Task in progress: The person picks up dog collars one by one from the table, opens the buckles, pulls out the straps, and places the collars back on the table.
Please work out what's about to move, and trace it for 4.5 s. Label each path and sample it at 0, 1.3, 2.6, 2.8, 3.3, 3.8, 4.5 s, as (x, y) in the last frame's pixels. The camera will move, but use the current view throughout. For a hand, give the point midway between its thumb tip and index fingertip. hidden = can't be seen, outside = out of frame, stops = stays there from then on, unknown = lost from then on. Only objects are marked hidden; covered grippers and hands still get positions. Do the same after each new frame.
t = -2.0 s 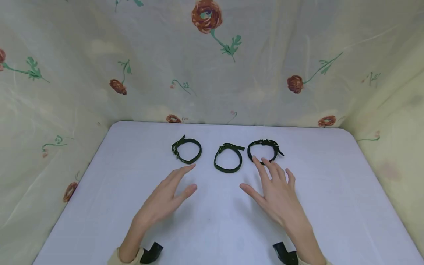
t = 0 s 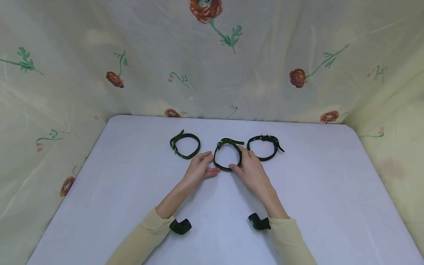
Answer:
green dog collar: (227, 155) (218, 178) (211, 192) (209, 192) (210, 200) (210, 198) (214, 195)
left hand: (220, 153) (214, 179) (210, 179) (208, 179) (215, 187) (212, 186) (212, 183)
right hand: (242, 154) (237, 170) (226, 182) (225, 178) (216, 188) (215, 188) (217, 183)

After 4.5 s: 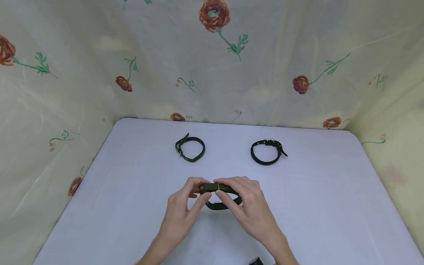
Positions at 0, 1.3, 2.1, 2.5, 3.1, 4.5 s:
left hand: (217, 184) (219, 186) (213, 182) (210, 180) (219, 187) (223, 191)

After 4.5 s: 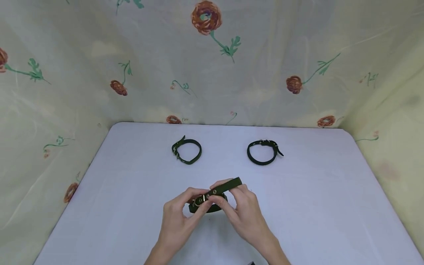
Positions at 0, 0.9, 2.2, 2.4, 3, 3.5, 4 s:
green dog collar: (209, 200) (210, 205) (217, 212) (218, 213) (214, 212) (220, 201) (216, 206)

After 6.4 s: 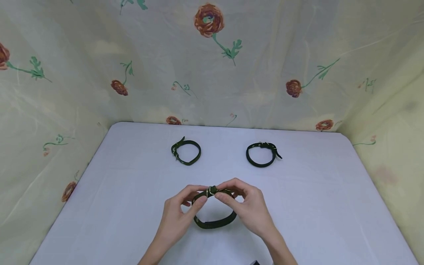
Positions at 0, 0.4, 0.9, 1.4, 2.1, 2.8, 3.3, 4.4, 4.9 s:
green dog collar: (214, 208) (217, 207) (220, 226) (219, 209) (215, 195) (211, 185) (209, 180) (213, 180) (214, 181)
left hand: (216, 188) (214, 189) (204, 188) (186, 174) (175, 176) (167, 176) (169, 175) (176, 175) (176, 178)
right hand: (225, 188) (230, 183) (243, 175) (259, 171) (271, 168) (274, 179) (269, 177) stops

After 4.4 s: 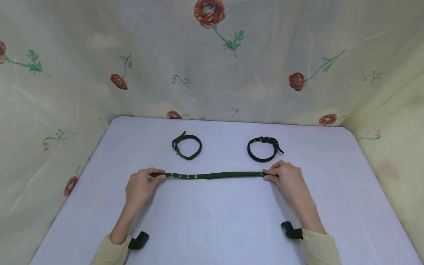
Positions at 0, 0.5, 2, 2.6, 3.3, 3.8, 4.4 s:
black dog collar: (263, 149) (263, 149) (263, 149) (263, 149) (263, 149) (260, 151) (250, 163)
left hand: (177, 171) (177, 173) (218, 156) (245, 144) (255, 142) (251, 145) (244, 163)
right hand: (269, 172) (270, 173) (278, 154) (280, 151) (277, 154) (275, 154) (269, 162)

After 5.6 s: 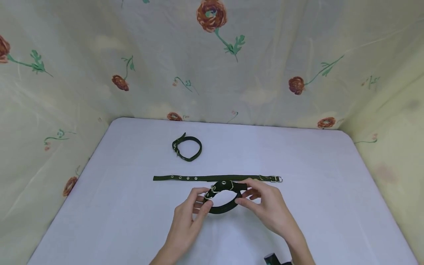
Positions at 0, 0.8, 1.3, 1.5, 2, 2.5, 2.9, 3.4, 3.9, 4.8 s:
black dog collar: (223, 196) (221, 199) (223, 204) (222, 203) (223, 203) (226, 207) (225, 203) stops
right hand: (242, 189) (240, 194) (240, 196) (238, 194) (227, 196) (226, 194) (225, 194) (228, 191) stops

